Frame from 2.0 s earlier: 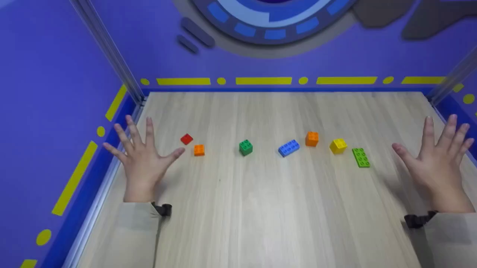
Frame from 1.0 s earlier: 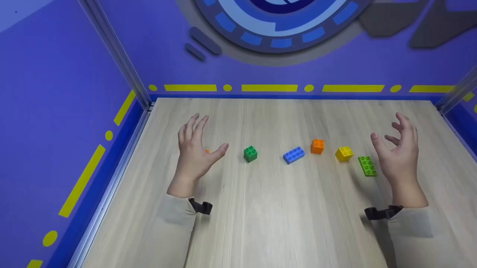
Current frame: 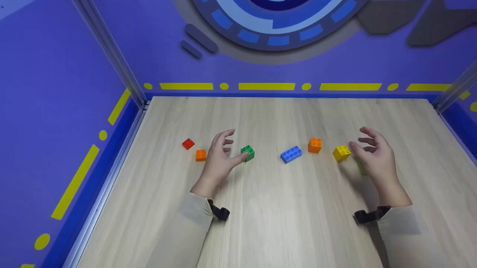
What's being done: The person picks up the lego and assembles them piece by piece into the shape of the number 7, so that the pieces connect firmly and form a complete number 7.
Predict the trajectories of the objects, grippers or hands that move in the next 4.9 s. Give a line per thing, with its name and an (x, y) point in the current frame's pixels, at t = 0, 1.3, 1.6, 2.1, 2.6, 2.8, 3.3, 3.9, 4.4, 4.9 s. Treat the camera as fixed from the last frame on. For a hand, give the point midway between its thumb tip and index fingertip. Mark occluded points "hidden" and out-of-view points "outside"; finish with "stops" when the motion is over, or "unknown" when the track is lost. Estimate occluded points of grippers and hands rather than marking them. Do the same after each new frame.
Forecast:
dark green square brick: (247, 153) (247, 152) (248, 152) (251, 151) (261, 154) (265, 158) (276, 167) (280, 175) (282, 178) (283, 180)
yellow square brick: (341, 153) (340, 151) (334, 149) (319, 154) (298, 166) (291, 171) (284, 181) (281, 189) stops
left hand: (244, 145) (248, 154) (249, 154) (250, 153) (261, 156) (266, 159) (276, 169) (281, 177) (282, 180) (283, 182)
right hand: (358, 138) (344, 150) (336, 150) (322, 156) (304, 167) (296, 172) (288, 180) (284, 186) stops

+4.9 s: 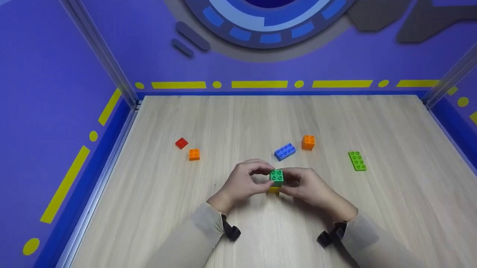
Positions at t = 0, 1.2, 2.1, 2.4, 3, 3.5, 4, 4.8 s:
right hand: (278, 184) (277, 186) (278, 188) (278, 187) (301, 157) (319, 142) (313, 149) (314, 150)

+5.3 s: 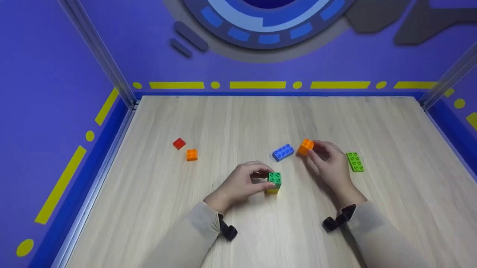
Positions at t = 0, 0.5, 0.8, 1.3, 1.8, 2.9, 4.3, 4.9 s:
tall orange square brick: (306, 147) (302, 146) (298, 148) (288, 157) (278, 167) (277, 173) stops
right hand: (312, 149) (309, 149) (305, 151) (295, 160) (287, 170) (282, 175) (281, 175) (278, 175)

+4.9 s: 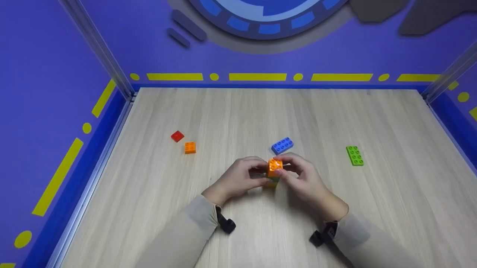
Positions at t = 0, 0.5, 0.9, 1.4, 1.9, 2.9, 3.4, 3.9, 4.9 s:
lime green long plate brick: (355, 155) (355, 155) (355, 155) (355, 155) (355, 155) (355, 155) (355, 155) (354, 154) (331, 141)
left hand: (275, 177) (273, 177) (247, 156) (231, 146) (256, 156) (279, 169) stops
right hand: (277, 168) (276, 169) (276, 169) (276, 170) (277, 169) (306, 152) (364, 141) (359, 156) (338, 148)

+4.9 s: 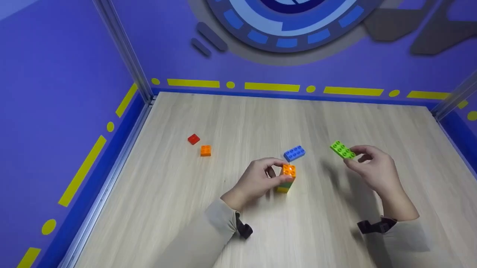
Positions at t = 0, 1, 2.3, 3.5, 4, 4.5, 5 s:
lime green long plate brick: (343, 150) (296, 162) (284, 167) stops
left hand: (293, 176) (293, 176) (292, 176) (212, 137) (194, 138) (195, 143) (203, 139)
right hand: (349, 158) (303, 168) (292, 173) stops

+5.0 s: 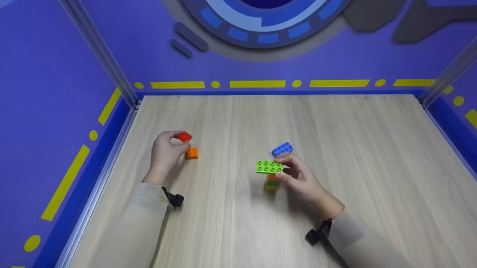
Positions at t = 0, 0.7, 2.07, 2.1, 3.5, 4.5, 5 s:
small red brick: (185, 137) (225, 146) (250, 164) (250, 164) (250, 167) stops
left hand: (189, 141) (229, 151) (257, 169) (257, 169) (262, 172) stops
right hand: (278, 172) (278, 170) (278, 171) (278, 171) (277, 172) (292, 146) (290, 149)

